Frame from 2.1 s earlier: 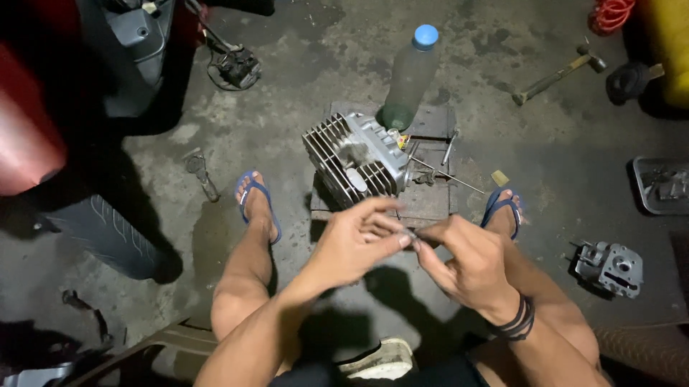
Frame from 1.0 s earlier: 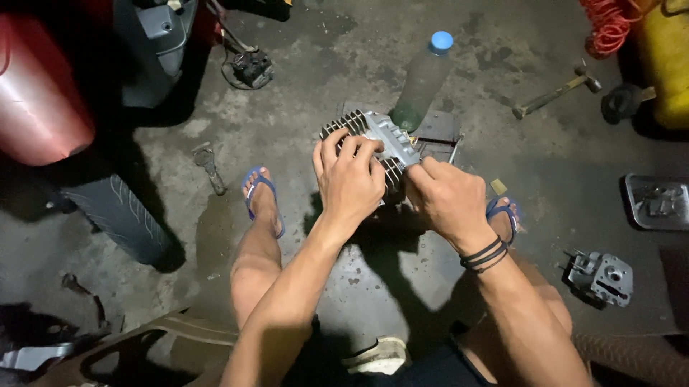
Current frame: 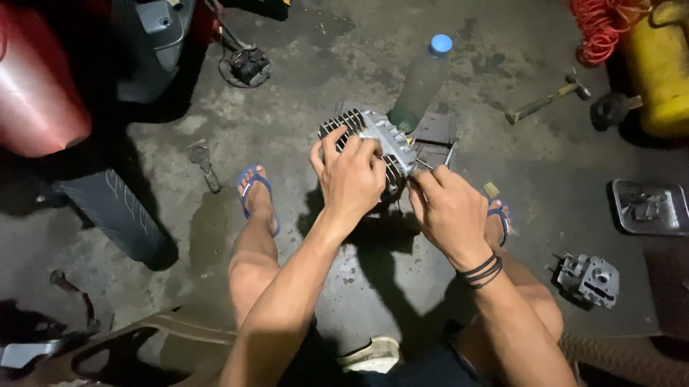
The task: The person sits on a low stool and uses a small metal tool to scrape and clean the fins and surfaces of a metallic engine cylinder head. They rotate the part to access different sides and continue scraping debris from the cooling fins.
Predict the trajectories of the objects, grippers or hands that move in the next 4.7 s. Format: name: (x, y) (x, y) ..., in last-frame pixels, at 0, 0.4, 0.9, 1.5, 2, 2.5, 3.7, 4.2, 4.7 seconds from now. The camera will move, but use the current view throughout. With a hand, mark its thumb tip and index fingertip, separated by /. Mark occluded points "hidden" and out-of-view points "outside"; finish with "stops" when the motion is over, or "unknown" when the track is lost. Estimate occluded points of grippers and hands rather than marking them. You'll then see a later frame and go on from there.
left hand: (371, 160)/(375, 159) (372, 160)/(374, 159) (373, 162)/(373, 161) (379, 167)/(381, 166) (381, 169)/(380, 168) stops
right hand: (414, 184)/(418, 183) (410, 185)/(413, 180) (413, 185)/(417, 192) (412, 180)/(422, 188) (415, 176)/(427, 182) (417, 173)/(427, 173) (409, 160)/(413, 162) (418, 180)/(426, 179) (411, 164)/(418, 166)

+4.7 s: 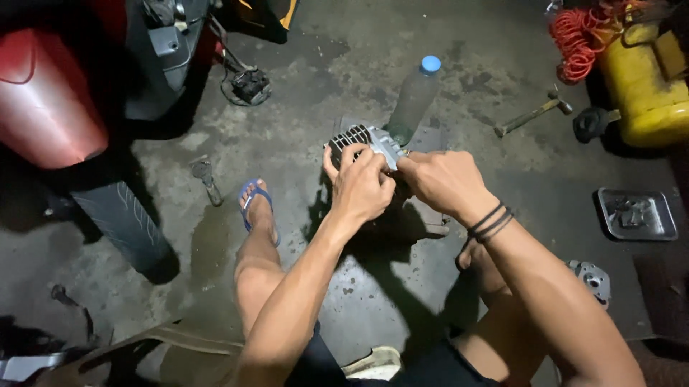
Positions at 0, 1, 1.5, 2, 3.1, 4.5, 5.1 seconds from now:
right hand: (407, 171)/(413, 174) (410, 175)/(414, 173) (410, 174)/(411, 171) (417, 189)/(421, 189) (412, 175)/(418, 180) (411, 199)/(413, 204) (412, 199)/(415, 199)

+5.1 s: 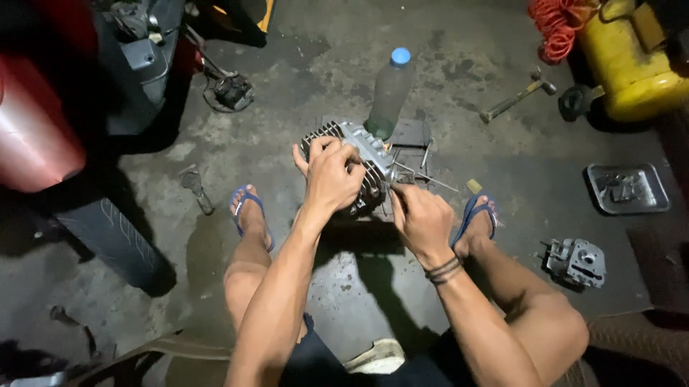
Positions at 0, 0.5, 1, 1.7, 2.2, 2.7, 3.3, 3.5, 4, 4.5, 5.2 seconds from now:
right hand: (392, 193)/(395, 192) (399, 192)/(399, 188) (397, 185)/(399, 181) (385, 197)/(392, 204) (386, 189)/(391, 195) (387, 194)/(396, 201) (389, 194)/(397, 204) (385, 203)/(397, 210) (384, 197)/(394, 205) (387, 196)/(392, 199) (388, 189)/(393, 192)

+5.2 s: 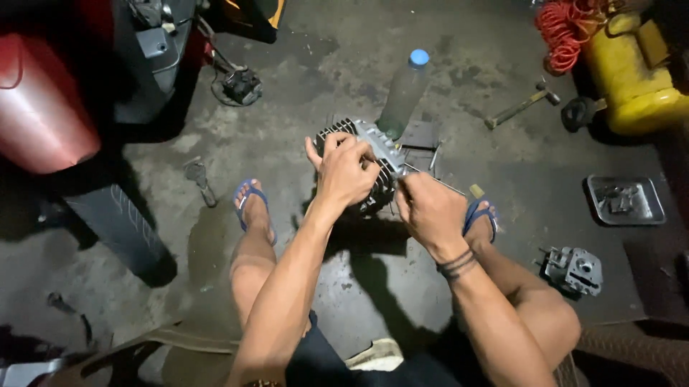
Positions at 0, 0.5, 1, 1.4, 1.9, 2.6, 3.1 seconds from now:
finned metal cylinder head: (360, 164) (354, 164) (357, 166) (360, 168) (369, 165) (371, 150) (370, 165)
small metal tool: (397, 178) (408, 189) (428, 199) (454, 203) (460, 174) (450, 185) (451, 193)
left hand: (372, 165)/(371, 163) (368, 163)/(364, 162) (367, 164)/(368, 163) (365, 164)/(366, 162) (369, 168)/(368, 163) (375, 168)/(369, 158) (359, 216)/(360, 168)
right hand: (401, 189)/(407, 192) (412, 204)/(416, 207) (435, 207)/(447, 208) (465, 210)/(474, 212) (462, 178)/(468, 178) (453, 190)/(460, 192) (454, 197)/(455, 191)

